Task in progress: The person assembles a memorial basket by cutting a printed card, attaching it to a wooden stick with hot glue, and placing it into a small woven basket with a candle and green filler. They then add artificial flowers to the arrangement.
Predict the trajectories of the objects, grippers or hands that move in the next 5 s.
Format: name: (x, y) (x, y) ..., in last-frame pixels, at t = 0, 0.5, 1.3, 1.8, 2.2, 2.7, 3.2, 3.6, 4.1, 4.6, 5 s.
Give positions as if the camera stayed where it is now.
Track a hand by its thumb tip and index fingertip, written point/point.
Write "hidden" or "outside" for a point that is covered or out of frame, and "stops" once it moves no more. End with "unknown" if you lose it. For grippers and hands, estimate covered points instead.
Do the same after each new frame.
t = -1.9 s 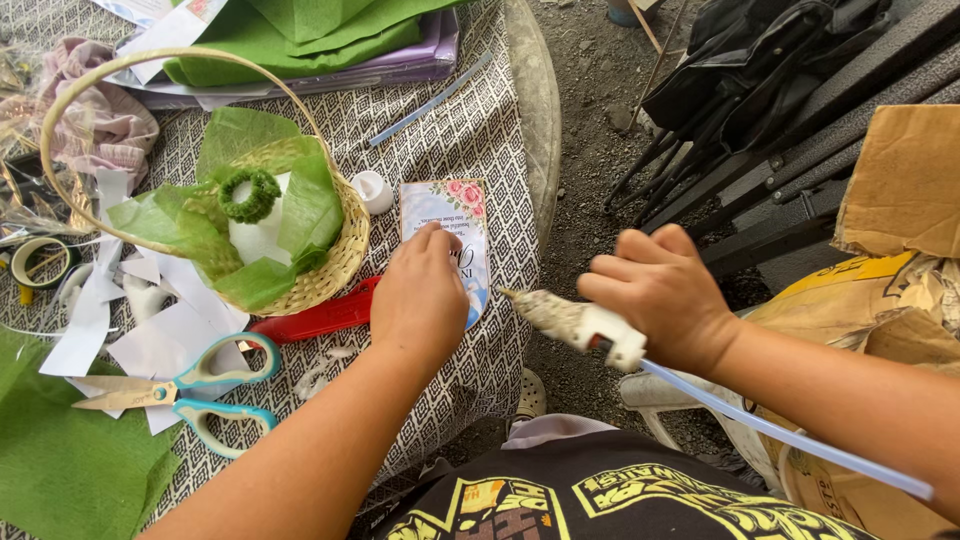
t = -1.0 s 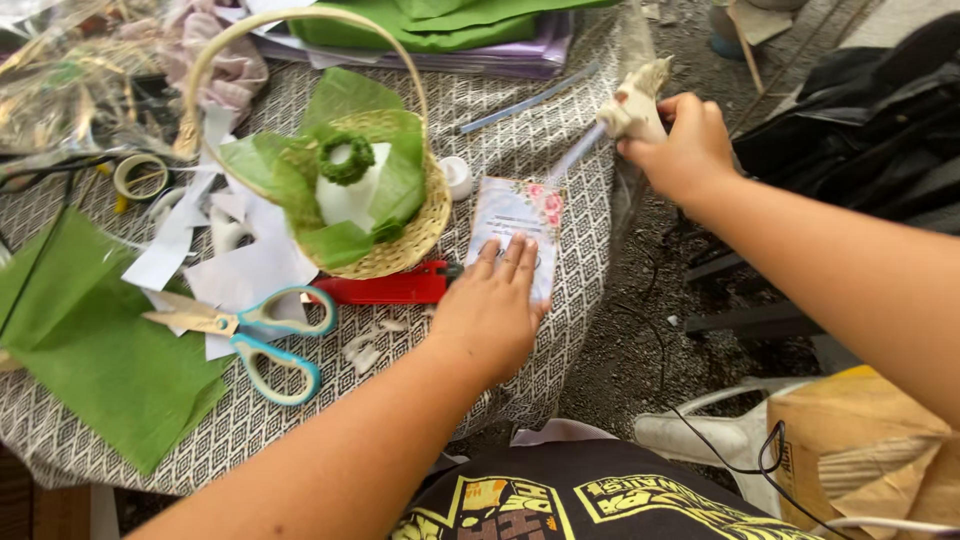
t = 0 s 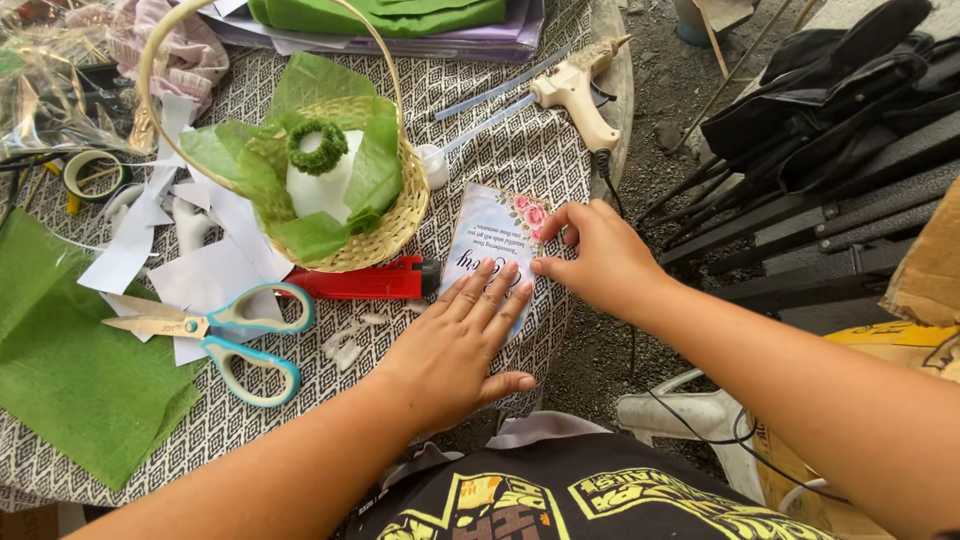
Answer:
printed arched memorial card: (495, 252) (488, 269) outside outside outside outside outside outside outside outside outside
left hand: (534, 381)/(523, 279) (501, 395)/(518, 310) outside/(45, 313) outside outside outside outside outside outside outside outside
right hand: (537, 270)/(552, 240) (511, 276)/(515, 200) (72, 330)/(130, 298) outside outside outside outside outside outside outside outside

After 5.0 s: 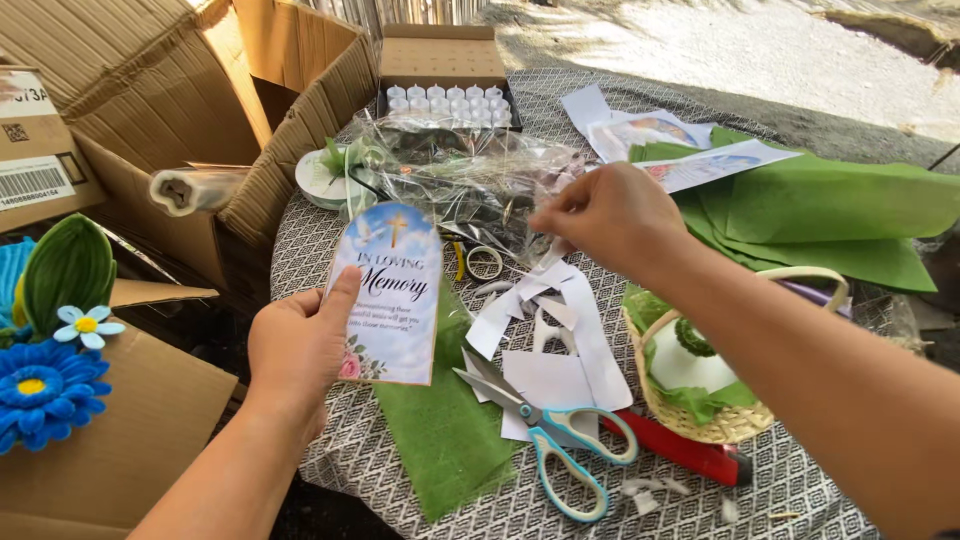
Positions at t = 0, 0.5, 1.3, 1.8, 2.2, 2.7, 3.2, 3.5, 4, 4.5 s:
printed arched memorial card: (386, 293) (389, 273) (409, 257) (411, 272) (307, 183) (355, 223) (455, 234) (424, 235) (408, 224) (274, 158)
blue-handled scissors: (531, 415) (531, 415) (531, 415) (531, 415) (531, 415) (531, 415) (531, 415) (531, 415) (541, 414) (530, 276)
left hand: (351, 274)/(368, 301) (347, 239)/(343, 300) (360, 217)/(352, 270) (373, 230)/(356, 285) (253, 187)/(304, 205) (312, 207)/(334, 218) (400, 242)/(404, 261) (426, 266)/(429, 267) (413, 255)/(424, 254) (345, 175)/(353, 192)
right hand: (527, 218)/(547, 211) (411, 179)/(414, 191) (469, 146)/(464, 164) (458, 195)/(458, 209) (521, 206)/(530, 229) (397, 269)/(421, 228) (487, 287)/(487, 282) (545, 363)/(557, 367) (563, 471)/(558, 405) (503, 309)/(499, 292)

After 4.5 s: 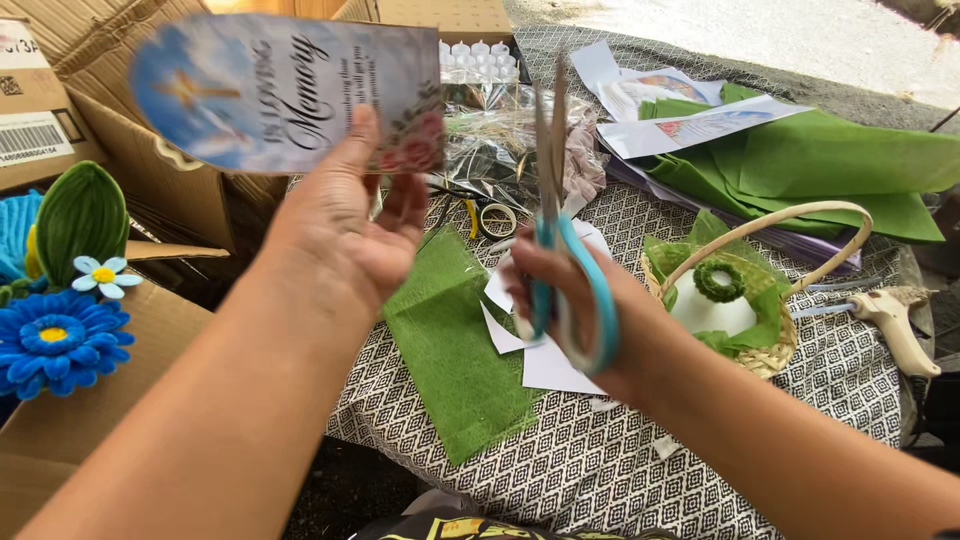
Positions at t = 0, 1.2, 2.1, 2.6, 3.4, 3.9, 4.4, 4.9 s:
printed arched memorial card: (293, 94) (240, 118) (235, 116) (231, 113) (269, 111) (385, 137) (403, 123) (393, 122)
blue-handled scissors: (549, 222) (464, 187) (464, 186) (464, 189) (503, 182) (563, 71) (558, 113) (595, 121)
left hand: (365, 113)/(370, 135) (360, 104)/(352, 112) (362, 108)/(353, 116) (363, 107)/(360, 118) (389, 112)/(379, 121) (462, 193)/(463, 198) (430, 193)/(437, 195) (406, 168)/(411, 182)
right hand: (528, 249)/(518, 239) (450, 209)/(447, 240) (448, 209)/(467, 243) (448, 212)/(474, 250) (482, 195)/(484, 227) (518, 115)/(531, 113) (518, 152)/(532, 147) (546, 157)/(563, 150)

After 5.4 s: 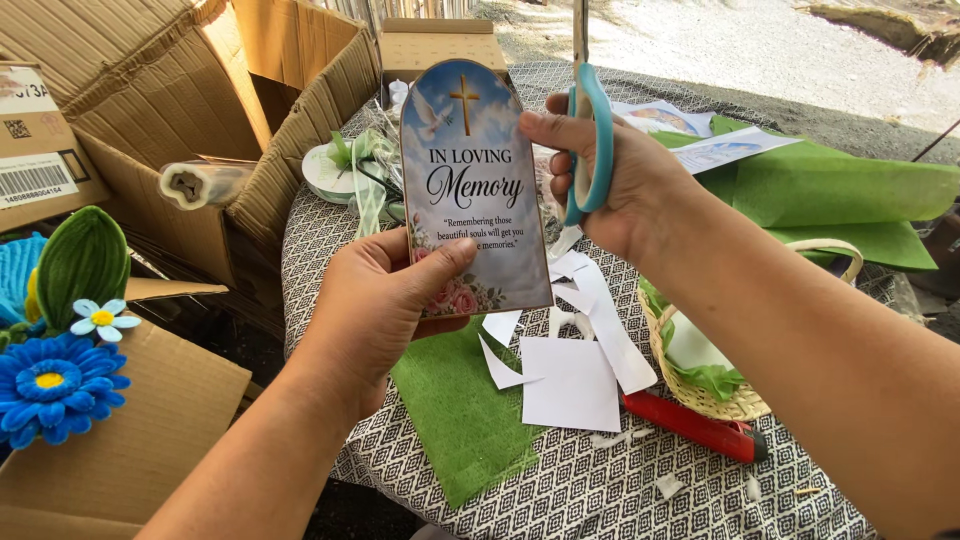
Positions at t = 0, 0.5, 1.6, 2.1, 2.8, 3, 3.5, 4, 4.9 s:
printed arched memorial card: (473, 191) (496, 202) (413, 197) (397, 217) (361, 178) (372, 179) (361, 171) (358, 170) (379, 191)
blue-handled scissors: (582, 78) (637, 134) (526, 177) (557, 180) (511, 269) (506, 262) (501, 258) (502, 257) (511, 266)
left hand: (469, 244)/(473, 256) (476, 244)/(477, 264) (431, 209)/(455, 209) (417, 212)/(442, 217) (380, 173)/(404, 179) (388, 178)/(408, 182) (386, 170)/(402, 176) (389, 172)/(402, 176) (403, 189)/(425, 196)
right hand: (528, 122)/(550, 108) (587, 151)/(603, 152) (486, 216)/(511, 217) (535, 201)/(525, 224) (512, 282)/(484, 284) (517, 260)/(475, 278) (514, 256)/(463, 278) (509, 261)/(467, 286) (524, 264)/(476, 299)

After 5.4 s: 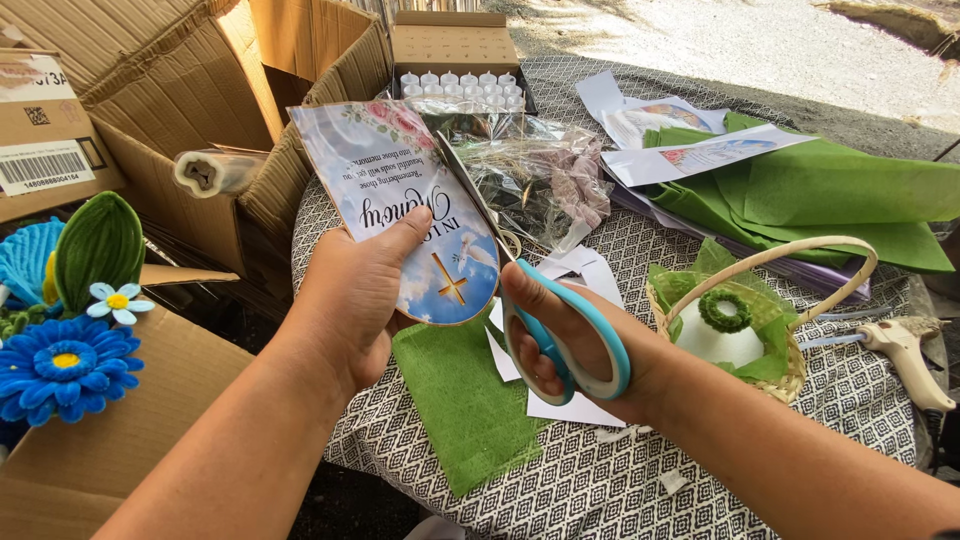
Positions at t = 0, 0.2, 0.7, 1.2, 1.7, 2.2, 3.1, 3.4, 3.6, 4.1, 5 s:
printed arched memorial card: (401, 207) (403, 211) (246, 258) (436, 277) (324, 262) (289, 258) (414, 156) (493, 154) (626, 191) (875, 379) (928, 364)
cream hot glue gun: (897, 343) (897, 343) (897, 343) (897, 343) (897, 343) (897, 343) (897, 343) (897, 343) (897, 343) (886, 339) outside
blue-handled scissors: (507, 258) (508, 264) (508, 413) stops
thin wooden stick: hidden hidden hidden hidden hidden hidden (578, 309) (585, 476) stops
left hand: (424, 202)/(445, 223) (424, 220)/(440, 227) (253, 260)/(303, 256) (397, 254)/(424, 274) (297, 265)/(312, 258) (280, 253)/(274, 249) (432, 194)/(364, 159) (499, 181)/(503, 192) (629, 225)/(633, 242) (868, 434)/(845, 441) (925, 395)/(933, 414)
right hand: (515, 266)/(526, 336) (500, 278)/(528, 342) (529, 435)/(517, 397) (467, 291)/(466, 273) (416, 233)/(399, 232) (400, 231)/(402, 226) (659, 341)/(649, 336) (695, 391)/(690, 386) (867, 387)/(860, 385) (881, 375)/(896, 364) outside

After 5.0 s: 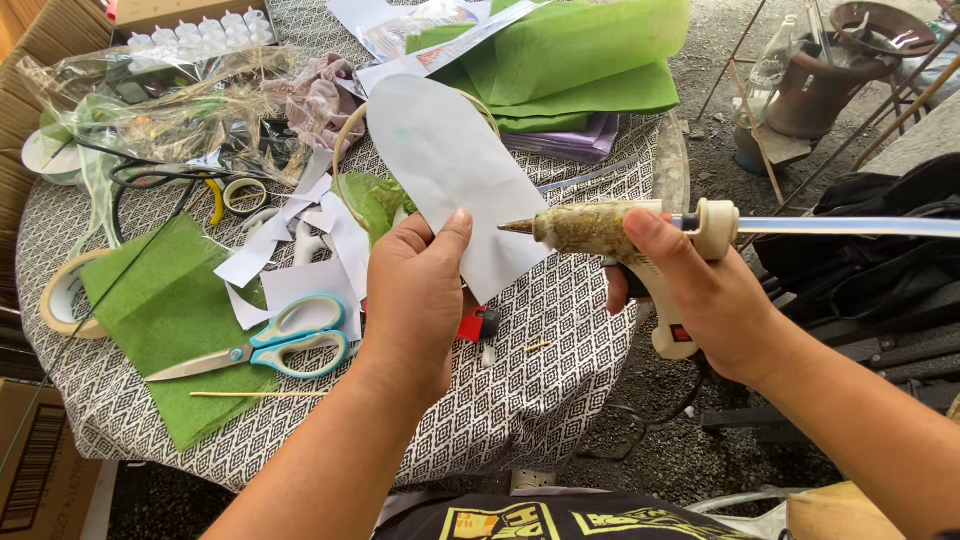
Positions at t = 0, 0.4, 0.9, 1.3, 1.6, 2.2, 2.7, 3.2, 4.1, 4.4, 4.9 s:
printed arched memorial card: (454, 180) (449, 170) (456, 165) (446, 138) (484, 130) (631, 161) (639, 165) (633, 174) (584, 92) (570, 75) (541, 55)
cream hot glue gun: (630, 233) (631, 209) (623, 196) (643, 213) (733, 166) (726, 93) (698, 95) (745, 94) (719, 158) (709, 158) (692, 202)
left hand: (460, 212)/(484, 229) (457, 199)/(479, 216) (459, 192)/(485, 203) (449, 164)/(467, 169) (466, 155)/(386, 37) (702, 180)/(634, 232) (659, 186)/(643, 217) (683, 148)/(634, 218) (558, 93)/(553, 38) (544, 86)/(534, 23) (514, 59)/outside
right hand: (636, 216)/(601, 257) (641, 184)/(615, 238) (626, 181)/(607, 227) (646, 200)/(624, 238) (741, 153)/(674, 175) (703, 138)/(764, 101) (716, 141)/(746, 91) (733, 137)/(781, 97) (738, 122)/(690, 184) (729, 124)/(694, 184) (690, 197)/(679, 234)

